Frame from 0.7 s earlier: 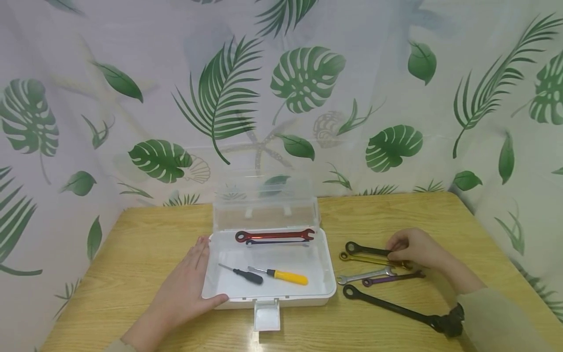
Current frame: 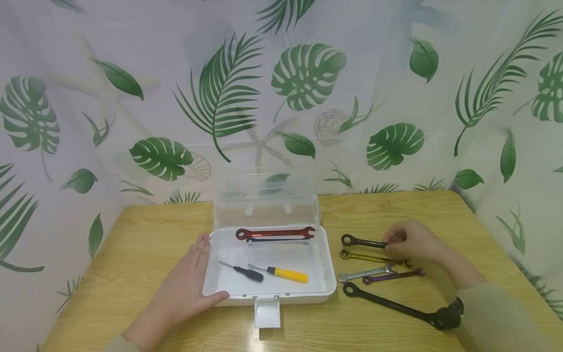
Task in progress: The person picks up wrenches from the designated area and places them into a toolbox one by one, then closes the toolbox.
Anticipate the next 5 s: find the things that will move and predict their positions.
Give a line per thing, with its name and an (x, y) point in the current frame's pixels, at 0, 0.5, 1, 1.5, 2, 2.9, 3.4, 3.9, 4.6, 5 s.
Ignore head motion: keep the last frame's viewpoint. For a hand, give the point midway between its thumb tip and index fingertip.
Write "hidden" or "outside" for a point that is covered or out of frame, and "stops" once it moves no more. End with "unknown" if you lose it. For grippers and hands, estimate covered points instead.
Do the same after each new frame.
medium black ratchet wrench: (376, 244) (373, 229) (359, 220) (334, 217) (307, 216) (275, 224) (267, 235) stops
right hand: (384, 241) (381, 226) (369, 218) (347, 216) (323, 214) (292, 221) (284, 228) (280, 230) (280, 226) (285, 223)

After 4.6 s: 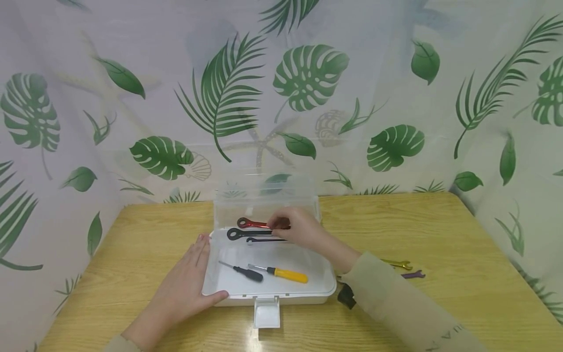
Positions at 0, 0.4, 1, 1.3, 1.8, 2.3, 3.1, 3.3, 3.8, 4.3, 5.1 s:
gold ratchet wrench: (392, 263) (392, 263) (392, 263) (392, 263) (392, 263) (392, 263) (392, 263) (392, 263) (392, 263) (376, 258) (374, 255)
right hand: (280, 226) (285, 223) (300, 218) (310, 216) (328, 215) (350, 215) (374, 225) (374, 232) (372, 242) (370, 248) (370, 253)

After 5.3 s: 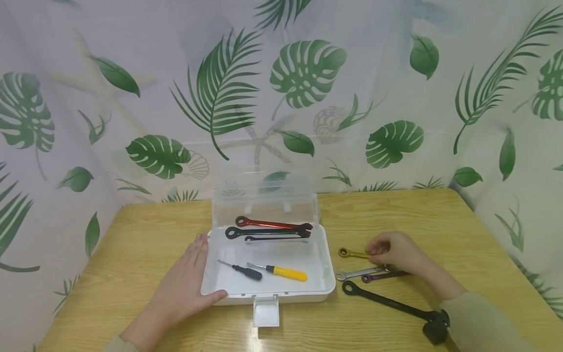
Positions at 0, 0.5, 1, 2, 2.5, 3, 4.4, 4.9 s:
gold ratchet wrench: (371, 256) (372, 256) (373, 256) (370, 231) (361, 217) (346, 215) (298, 224) (282, 225)
right hand: (369, 250) (368, 250) (369, 249) (369, 227) (361, 215) (348, 214) (305, 220) (290, 221)

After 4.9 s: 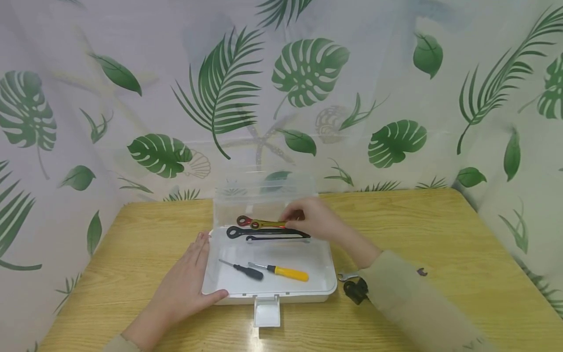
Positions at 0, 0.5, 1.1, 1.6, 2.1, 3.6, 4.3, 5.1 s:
gold ratchet wrench: (283, 225) (274, 230) (269, 231) (267, 232) (272, 231) stops
right hand: (292, 221) (283, 225) (278, 227) (276, 225) (282, 218) (325, 215) (343, 222) (363, 239)

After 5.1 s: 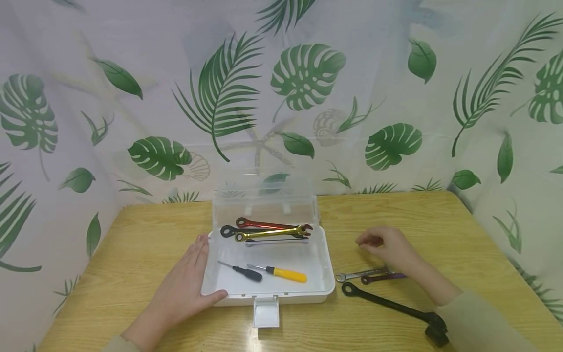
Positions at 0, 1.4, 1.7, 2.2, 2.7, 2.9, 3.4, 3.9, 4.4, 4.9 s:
silver open-end wrench: (364, 273) (364, 273) (363, 273) (363, 271) (363, 272) (362, 272) (364, 268) (363, 251) (362, 230) (349, 220)
right hand: (361, 240) (366, 262) (366, 263) (365, 264) (366, 266) (367, 266) (366, 262) (366, 246) (366, 228) (354, 219)

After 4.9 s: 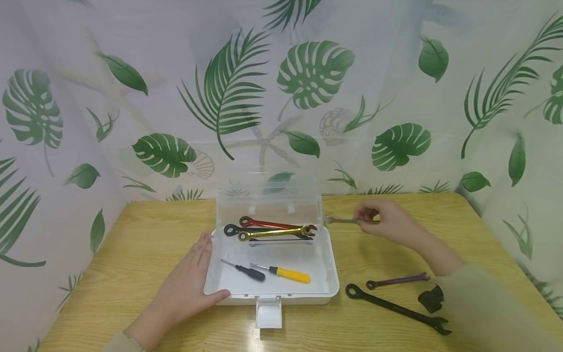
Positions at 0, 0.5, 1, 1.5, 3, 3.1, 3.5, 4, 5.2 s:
silver open-end wrench: (355, 221) (333, 212) (310, 212) (292, 219) (276, 227) (276, 226) (277, 221) stops
right hand: (359, 220) (338, 211) (319, 211) (302, 216) (286, 221) (285, 221) (286, 219) (290, 219) (322, 219)

